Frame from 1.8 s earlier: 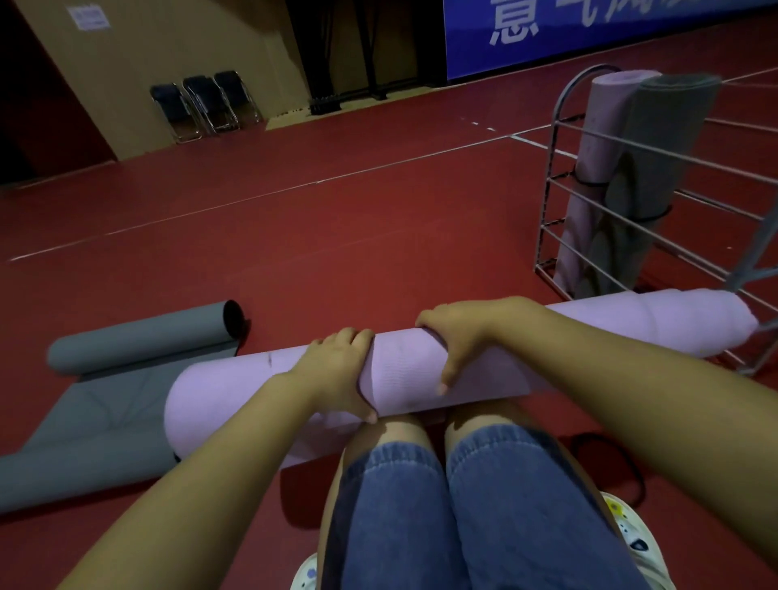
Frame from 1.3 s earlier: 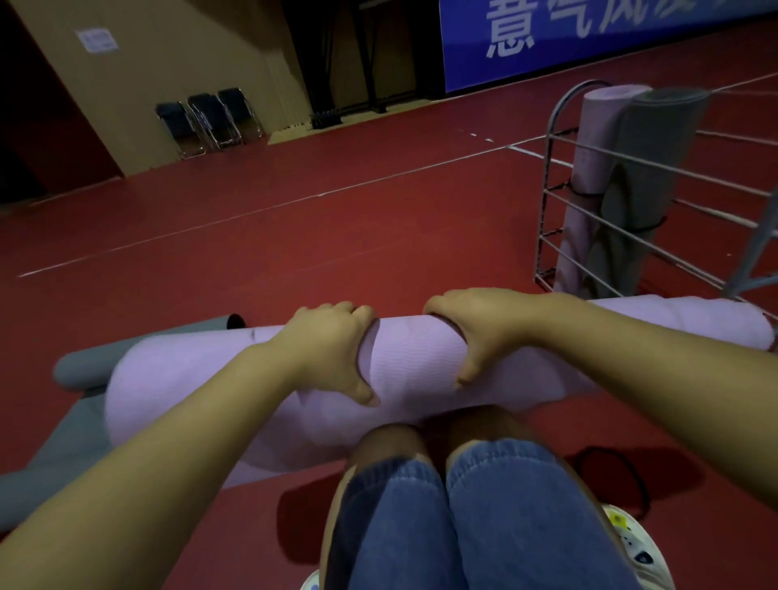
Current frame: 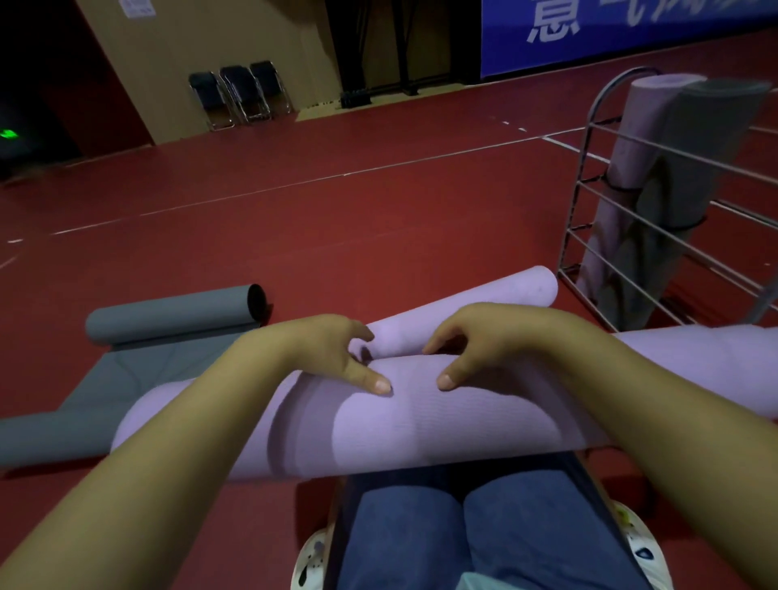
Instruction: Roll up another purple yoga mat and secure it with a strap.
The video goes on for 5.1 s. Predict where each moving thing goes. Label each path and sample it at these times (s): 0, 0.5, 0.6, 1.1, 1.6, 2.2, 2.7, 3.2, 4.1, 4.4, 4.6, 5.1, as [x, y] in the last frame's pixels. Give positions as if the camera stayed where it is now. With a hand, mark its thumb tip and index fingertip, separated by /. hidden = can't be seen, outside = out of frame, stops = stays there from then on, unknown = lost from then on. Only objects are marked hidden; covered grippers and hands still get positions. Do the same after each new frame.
purple yoga mat: [432, 411] [425, 418] [424, 420] [426, 396] [427, 384] [432, 368] [428, 361] [429, 475] [414, 459] [406, 442] [393, 438] [419, 417]
left hand: [388, 390]/[375, 335] [356, 304]/[329, 340] [340, 281]/[334, 330] [396, 392]/[394, 344] [400, 389]/[401, 336] [388, 406]/[394, 321] [385, 388]/[395, 328] [389, 491]/[396, 426] [335, 361]/[336, 331] [316, 334]/[299, 326] [306, 348]/[291, 337] [389, 515]/[368, 413]
right hand: [438, 388]/[423, 361] [448, 415]/[425, 369] [447, 405]/[425, 366] [436, 358]/[427, 349] [419, 383]/[426, 345] [421, 341]/[418, 322] [458, 394]/[435, 314] [466, 529]/[429, 409] [474, 520]/[434, 404] [474, 500]/[438, 402] [471, 480]/[443, 386] [447, 415]/[443, 361]

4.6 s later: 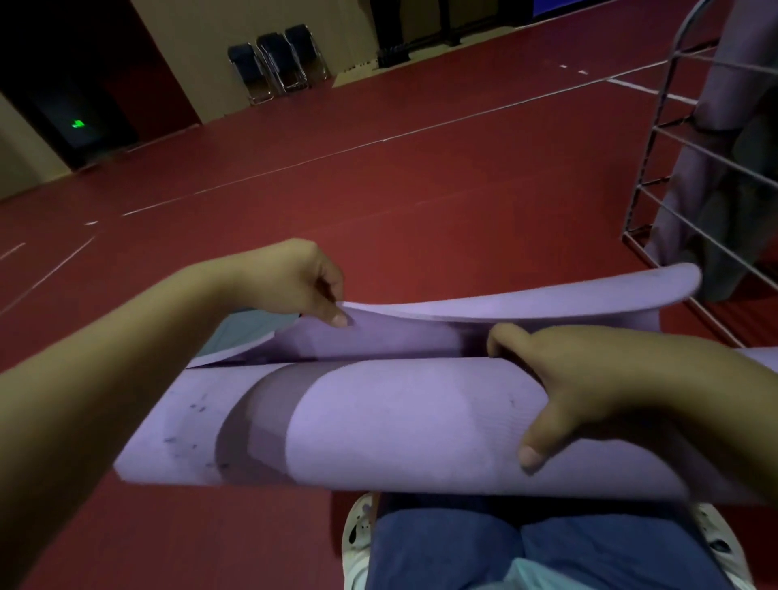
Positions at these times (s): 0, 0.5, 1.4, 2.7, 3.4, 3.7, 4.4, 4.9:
purple yoga mat: [438, 420] [466, 399] [438, 350] [388, 138] [436, 150] [441, 146] [438, 238] [440, 255]
left hand: [345, 324]/[330, 313] [434, 498]/[411, 392] [409, 394]/[414, 391] [285, 82]/[342, 109] [367, 53]/[379, 55] outside [373, 87]/[408, 147] [388, 108]/[391, 144]
right hand: [526, 472]/[492, 366] [497, 398]/[493, 338] [466, 335]/[447, 296] [446, 101]/[435, 100] outside outside [453, 138]/[444, 88] [466, 107]/[444, 115]

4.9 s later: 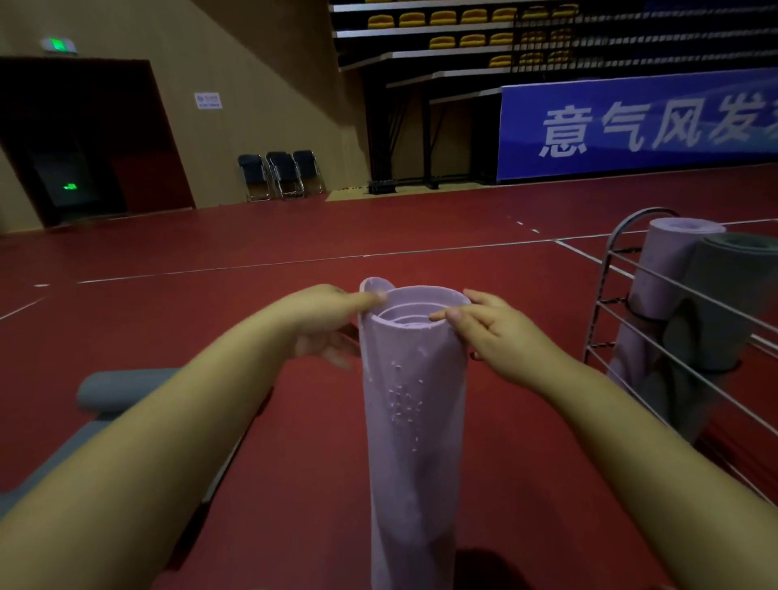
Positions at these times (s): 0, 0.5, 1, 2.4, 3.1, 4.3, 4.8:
purple yoga mat: [413, 444] [413, 449] [399, 456] [566, 399] [593, 472] [481, 485] [485, 463]
black elastic loop strap: hidden hidden hidden outside outside [530, 426] [500, 386]
left hand: [379, 295]/[378, 321] [369, 319]/[378, 337] [362, 313]/[366, 295] [560, 376]/[531, 362] outside [475, 400]/[486, 315] [444, 353]/[434, 347]
right hand: [450, 311]/[429, 310] [448, 346]/[437, 328] [441, 318]/[422, 305] [581, 403]/[594, 380] outside [496, 398]/[487, 362] [495, 370]/[501, 355]

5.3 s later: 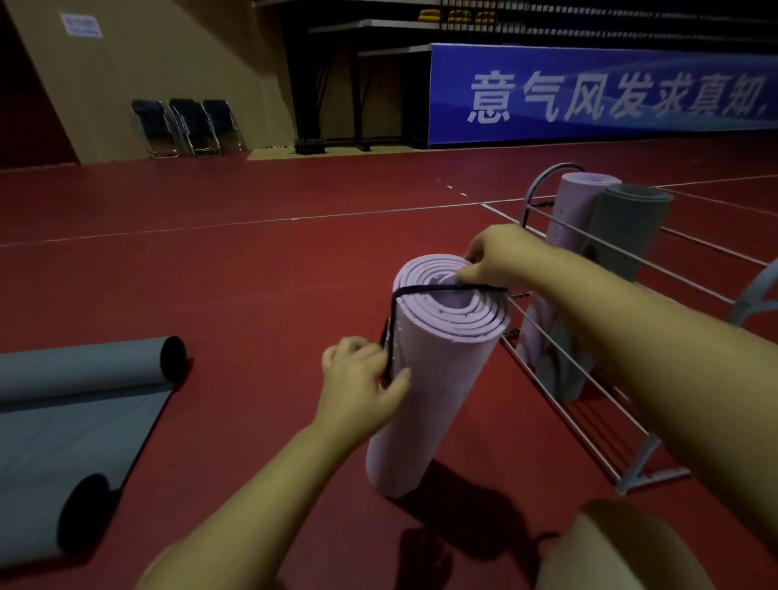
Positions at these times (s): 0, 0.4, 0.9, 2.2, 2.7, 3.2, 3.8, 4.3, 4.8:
purple yoga mat: [432, 371] [398, 371] [394, 360] [421, 302] outside outside outside outside outside
black elastic loop strap: [407, 298] [410, 381] [395, 415] [417, 355] [528, 32] outside outside outside [732, 125]
left hand: [402, 372]/[381, 386] [495, 456]/[472, 445] [321, 275]/[326, 307] [400, 251]/[395, 252] [471, 15]/[483, 3] outside outside outside outside
right hand: [447, 277]/[472, 272] [404, 273]/[430, 259] [403, 259]/[432, 265] unknown

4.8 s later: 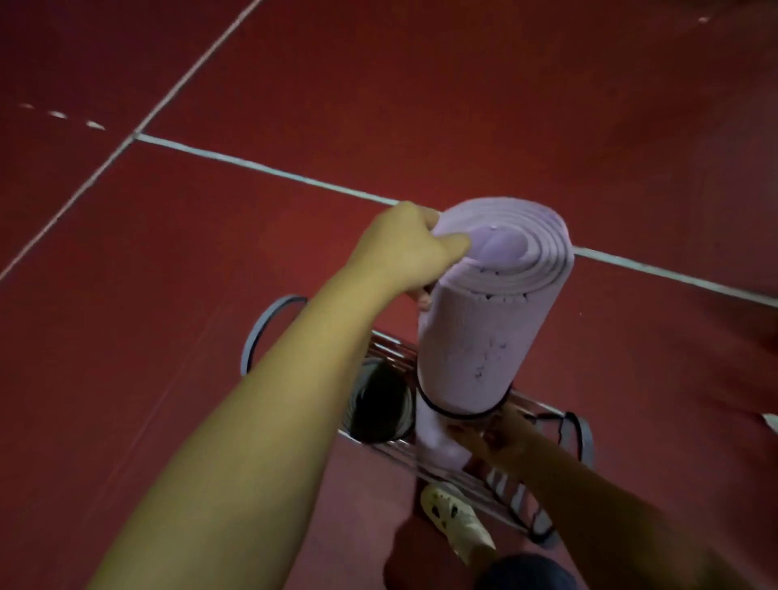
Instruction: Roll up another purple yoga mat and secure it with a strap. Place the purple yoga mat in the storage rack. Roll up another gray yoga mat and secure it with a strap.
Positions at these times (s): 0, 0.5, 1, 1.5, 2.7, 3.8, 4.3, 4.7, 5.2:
purple yoga mat: [480, 328] [479, 354] [481, 372] [455, 363] stops
black elastic loop strap: [462, 412] [459, 411] [462, 425] [458, 431] stops
left hand: [458, 243]/[454, 248] [459, 265]/[458, 273] [472, 294]/[455, 298] [382, 341]/[390, 361] outside outside unknown
right hand: [478, 399]/[463, 411] [469, 412]/[461, 410] [462, 416]/[455, 417] [423, 434]/[410, 438] outside outside unknown

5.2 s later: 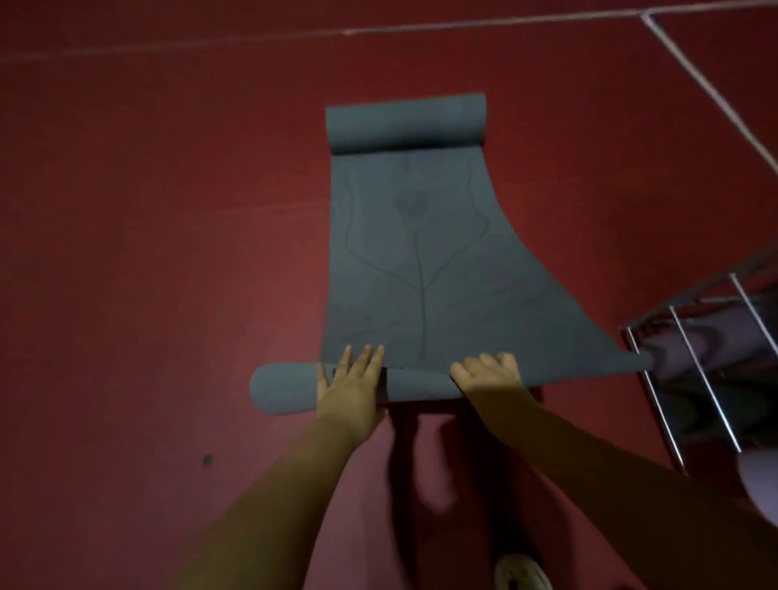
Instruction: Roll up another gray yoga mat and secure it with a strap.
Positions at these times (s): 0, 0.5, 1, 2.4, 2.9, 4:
gray yoga mat with line markings: [419, 268] [446, 369] [453, 405] outside outside outside
left hand: [385, 405]/[378, 339] [428, 457]/[416, 448] [439, 445]/[427, 441] outside outside outside
right hand: [482, 385]/[467, 390] [498, 464]/[492, 451] [510, 449]/[505, 441] outside outside outside

